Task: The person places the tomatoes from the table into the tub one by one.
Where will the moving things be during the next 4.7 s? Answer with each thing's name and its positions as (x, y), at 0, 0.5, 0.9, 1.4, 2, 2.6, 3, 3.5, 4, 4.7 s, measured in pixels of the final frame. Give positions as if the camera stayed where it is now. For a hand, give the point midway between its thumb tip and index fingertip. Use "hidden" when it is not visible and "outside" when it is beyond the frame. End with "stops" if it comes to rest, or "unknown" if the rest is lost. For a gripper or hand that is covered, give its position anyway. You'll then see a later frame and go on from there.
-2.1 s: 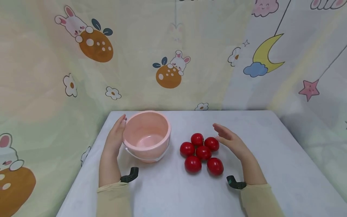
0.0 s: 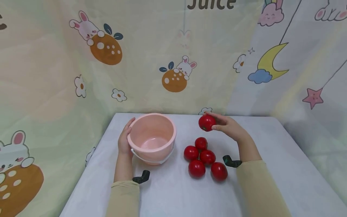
red tomato: (207, 122) (178, 112) (157, 119) (145, 137) (158, 146) stops
right hand: (210, 121) (180, 109) (156, 116) (142, 136) (142, 138) (145, 132) (158, 124) (196, 125) (218, 155) (220, 169)

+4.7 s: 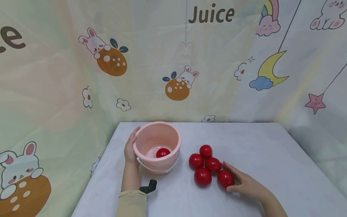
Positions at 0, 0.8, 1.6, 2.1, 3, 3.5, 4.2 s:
red tomato: (226, 179) (228, 177) (228, 164) (219, 138) (182, 123) (159, 128) (147, 143)
right hand: (225, 176) (228, 176) (229, 163) (220, 137) (181, 123) (158, 130) (146, 146)

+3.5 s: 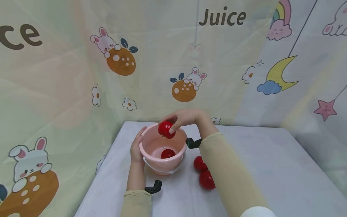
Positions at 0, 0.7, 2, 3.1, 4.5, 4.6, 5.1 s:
red tomato: (166, 129) (154, 143) (156, 153) stops
right hand: (165, 130) (152, 146) (152, 143) (195, 131) (218, 155) stops

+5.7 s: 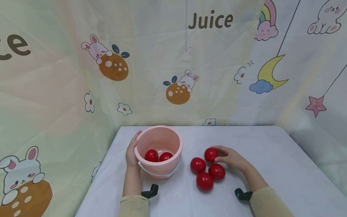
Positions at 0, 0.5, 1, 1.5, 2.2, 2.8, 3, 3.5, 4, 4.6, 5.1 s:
red tomato: (211, 155) (210, 146) (206, 132) (195, 124) (169, 122) (150, 136) (148, 139) (150, 148) (159, 160) stops
right hand: (214, 154) (213, 145) (210, 131) (198, 122) (172, 120) (152, 135) (149, 138) (149, 147) (149, 146) (150, 139) (164, 127)

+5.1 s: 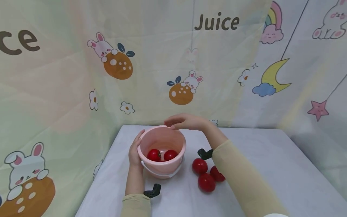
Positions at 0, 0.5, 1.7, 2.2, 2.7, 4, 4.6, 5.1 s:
red tomato: (217, 174) (217, 174) (217, 174) (217, 174) (219, 173) (220, 155) (212, 137) (199, 130)
right hand: (168, 127) (198, 126) (220, 170) (221, 171) (221, 172) (222, 154) (213, 135) (199, 129)

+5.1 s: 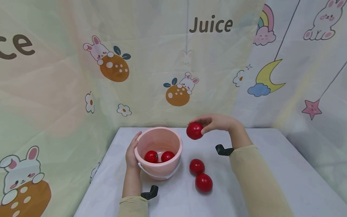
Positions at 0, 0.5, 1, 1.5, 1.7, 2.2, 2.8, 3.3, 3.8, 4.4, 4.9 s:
red tomato: (195, 131) (177, 134) (160, 141) (155, 148) (155, 149) (161, 154) stops
right hand: (195, 129) (177, 132) (159, 139) (154, 147) (154, 148) (153, 147) (154, 142) (170, 133) (196, 141) (206, 170) (206, 179)

